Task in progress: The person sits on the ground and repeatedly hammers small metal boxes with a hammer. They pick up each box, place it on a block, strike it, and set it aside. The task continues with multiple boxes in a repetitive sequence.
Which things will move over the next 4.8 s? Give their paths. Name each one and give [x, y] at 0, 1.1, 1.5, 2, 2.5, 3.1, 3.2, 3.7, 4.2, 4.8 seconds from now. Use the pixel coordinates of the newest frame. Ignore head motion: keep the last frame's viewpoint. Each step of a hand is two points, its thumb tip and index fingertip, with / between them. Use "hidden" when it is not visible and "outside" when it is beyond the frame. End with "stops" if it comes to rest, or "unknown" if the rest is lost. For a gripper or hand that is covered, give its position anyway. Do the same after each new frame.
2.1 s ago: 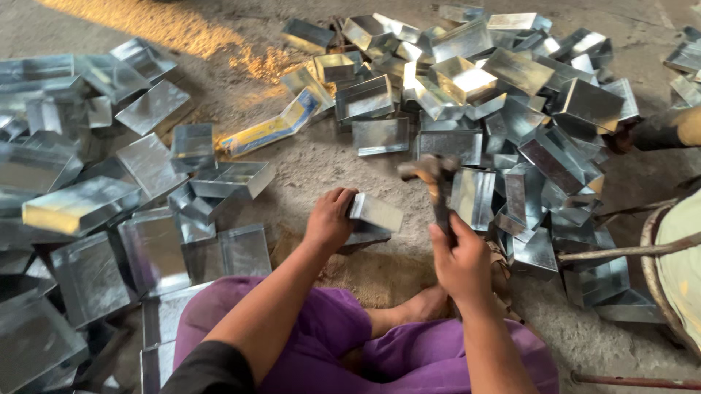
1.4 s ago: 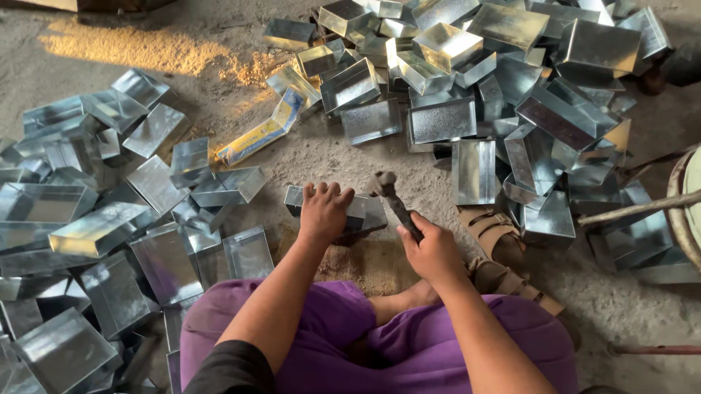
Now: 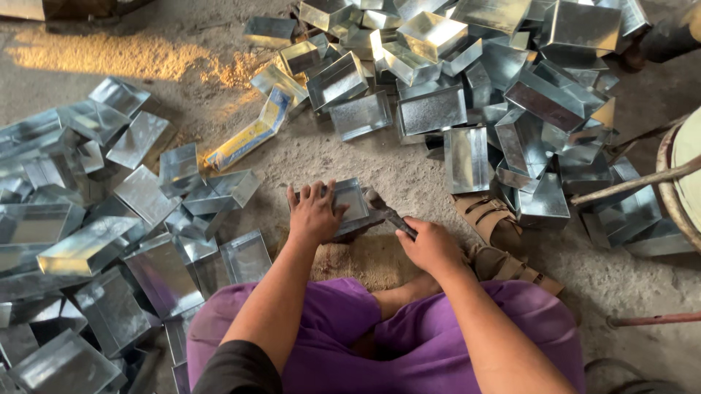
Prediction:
ball-peen hammer: [390, 214] [392, 207] [403, 202] [414, 200] [394, 200] [402, 198] [400, 199] [380, 218] [413, 196] [453, 189]
shiny rectangular metal box: [332, 206] [317, 223] [327, 208] [321, 211] [324, 215] [319, 213] [317, 217] [318, 215] [329, 224] [319, 236]
left hand: [349, 202]/[331, 173] [322, 217]/[302, 194] [336, 238]/[319, 181] [345, 211]/[324, 184] [345, 221]/[333, 190] [342, 230]/[308, 182] [344, 247]/[320, 186] [335, 246]/[324, 185] [337, 257]/[339, 195] [332, 226]/[308, 196]
right hand: [397, 231]/[403, 222] [395, 229]/[398, 213] [408, 228]/[414, 222] [408, 220]/[410, 227] [396, 221]/[401, 215] [401, 221]/[406, 221] [401, 221]/[405, 221] [385, 237]/[392, 238] [405, 222]/[408, 216] [450, 225]/[447, 217]

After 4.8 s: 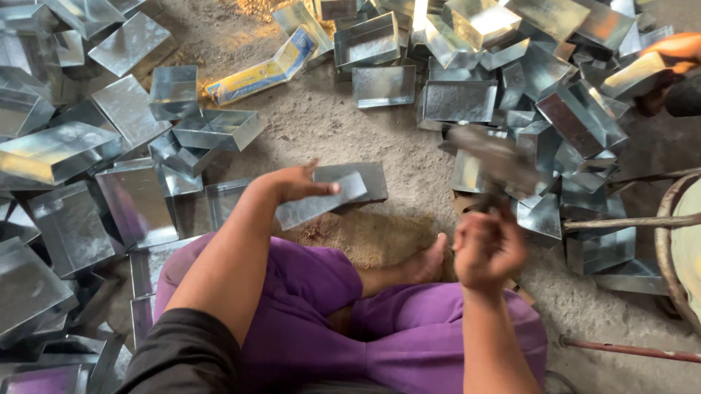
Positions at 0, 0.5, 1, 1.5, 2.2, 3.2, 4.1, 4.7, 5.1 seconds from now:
ball-peen hammer: [491, 184] [406, 184] [397, 191] [428, 191] [492, 137] [386, 180] [414, 167] [420, 166] [437, 151]
shiny rectangular metal box: [321, 199] [308, 191] [315, 179] [334, 176] [380, 170] [321, 167] [314, 164] [324, 176] [323, 172]
left hand: [340, 193]/[316, 155] [326, 175]/[306, 159] [343, 185]/[313, 132] [329, 152]/[327, 147] [345, 167]/[345, 144] [327, 161]/[341, 156] [342, 165]/[323, 129] [332, 217]/[343, 152] [329, 212]/[339, 152]
right hand: [481, 219]/[474, 211] [406, 205]/[408, 202] [400, 207]/[405, 206] [419, 212]/[421, 216] [440, 175]/[440, 167] [386, 206]/[397, 187] [411, 193]/[417, 180] [412, 187]/[419, 175] [429, 176]/[430, 164]

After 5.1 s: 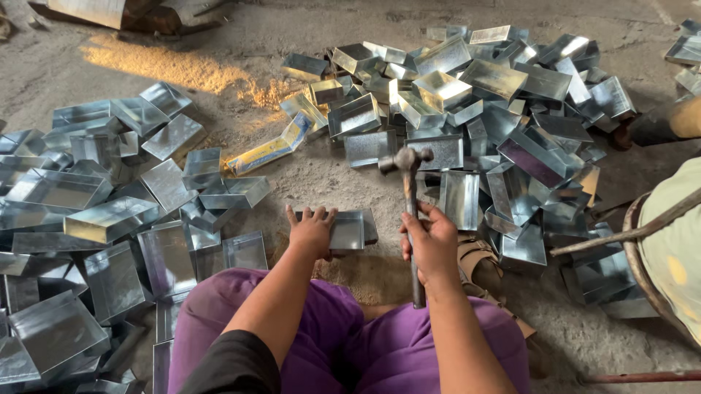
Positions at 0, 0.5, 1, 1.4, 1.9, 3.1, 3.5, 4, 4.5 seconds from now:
ball-peen hammer: [411, 195] [377, 236] [361, 249] [376, 251] [386, 238] [382, 239] [376, 223] [369, 214] [389, 210]
shiny rectangular metal box: [330, 230] [313, 220] [500, 120] stops
shiny rectangular metal box: [168, 317] [168, 317] [168, 317] [168, 317] [185, 304] [307, 208] [304, 212] [304, 211] [315, 226]
left hand: [330, 262]/[335, 207] [313, 256]/[320, 191] [453, 181]/[472, 143] [175, 248]/[158, 236] [209, 304]/[158, 298] [313, 209]/[318, 208] [324, 237]/[320, 200] [315, 245]/[305, 192] [325, 228]/[309, 196]
right hand: [405, 217]/[407, 207] [373, 245]/[376, 243] [354, 256]/[358, 255] [367, 261]/[373, 250] [377, 255]/[383, 251] [378, 250]/[378, 248] [374, 237]/[379, 229] [365, 229]/[367, 219] [386, 224]/[393, 217]

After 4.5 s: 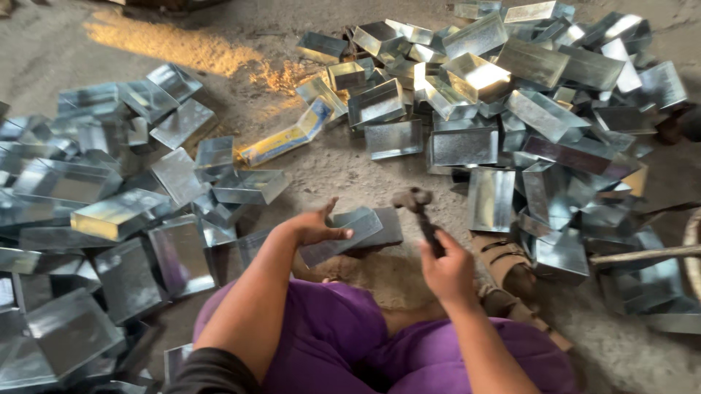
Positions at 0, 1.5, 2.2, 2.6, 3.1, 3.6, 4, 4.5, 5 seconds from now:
ball-peen hammer: [425, 223] [438, 226] [390, 201] [441, 225] [401, 227] [408, 230] [414, 225] [447, 223] [427, 218]
shiny rectangular metal box: [341, 235] [362, 220] [367, 223] [334, 221] [335, 220] [334, 229] [340, 216] [349, 234] [336, 222]
left hand: [351, 237]/[332, 198] [348, 214]/[349, 197] [353, 220]/[356, 203] [345, 216]/[357, 208] [346, 213]/[357, 206] [345, 213]/[355, 204] [352, 216]/[341, 185] [334, 227]/[326, 189] [348, 222]/[356, 211]
right hand: [421, 238]/[428, 231] [433, 244]/[443, 232] [390, 220]/[397, 203] [436, 243]/[440, 240] [403, 239]/[410, 229] [410, 244]/[419, 236] [412, 239]/[419, 236] [444, 239]/[450, 237] [428, 237]/[436, 229]

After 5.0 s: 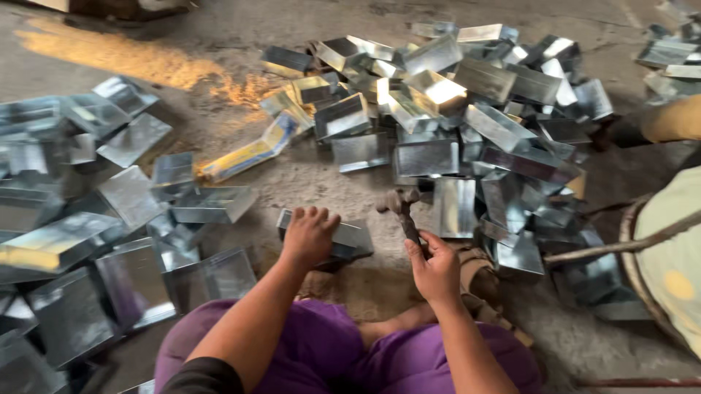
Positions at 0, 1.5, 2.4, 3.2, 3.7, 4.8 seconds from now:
ball-peen hammer: [409, 225] [419, 228] [424, 230] [493, 235] [395, 229] [376, 235]
shiny rectangular metal box: [320, 232] [363, 227] [329, 232] [318, 245] [306, 240] [323, 237]
left hand: [329, 231]/[336, 220] [337, 223]/[346, 206] [338, 237]/[329, 202] [327, 245]/[309, 206] [313, 235]/[297, 213] [317, 272]/[329, 212]
right hand: [410, 244]/[416, 236] [419, 248]/[425, 234] [421, 245]/[425, 237] [483, 261]/[491, 251] [393, 247]/[400, 242] [377, 247]/[386, 239]

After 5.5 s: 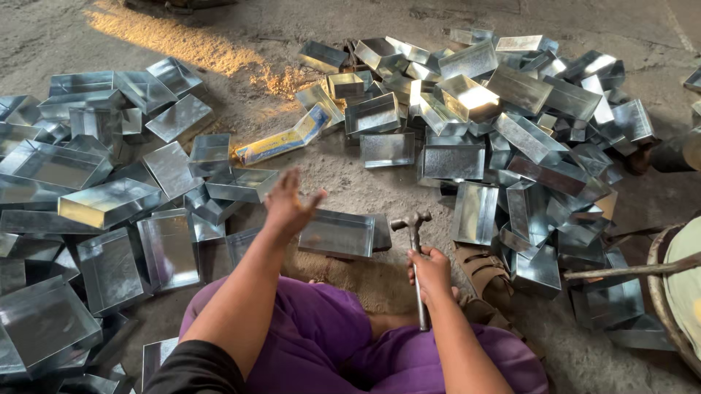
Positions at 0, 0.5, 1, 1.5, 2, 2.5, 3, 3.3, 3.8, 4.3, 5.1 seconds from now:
ball-peen hammer: [415, 244] [395, 246] [380, 245] [386, 247] [404, 245] [401, 249] [419, 228] [428, 212] [402, 235] [418, 236] [405, 231]
shiny rectangular metal box: [336, 234] [339, 232] [580, 198] hidden hidden hidden hidden hidden hidden hidden hidden
shiny rectangular metal box: [169, 251] [169, 251] [174, 242] [179, 233] [184, 224] [215, 220] [341, 219] [342, 221] [344, 215] [354, 218] [330, 230]
left hand: [326, 197]/[298, 165] [338, 262]/[336, 211] [533, 200]/[587, 153] [304, 205]/[289, 185] [217, 245]/[196, 241] [223, 231]/[221, 226] [320, 233]/[325, 229] [348, 256]/[355, 195] [341, 245]/[345, 188] [351, 248]/[351, 193] [341, 219]/[324, 203]
right hand: [409, 251]/[413, 249] [390, 254]/[396, 247] [379, 265]/[385, 248] [379, 262]/[391, 241] [395, 260]/[404, 250] [397, 259]/[395, 259] [413, 245]/[414, 247] [421, 236]/[427, 221] [406, 249]/[407, 237] [418, 255]/[425, 246] [403, 247]/[409, 244]

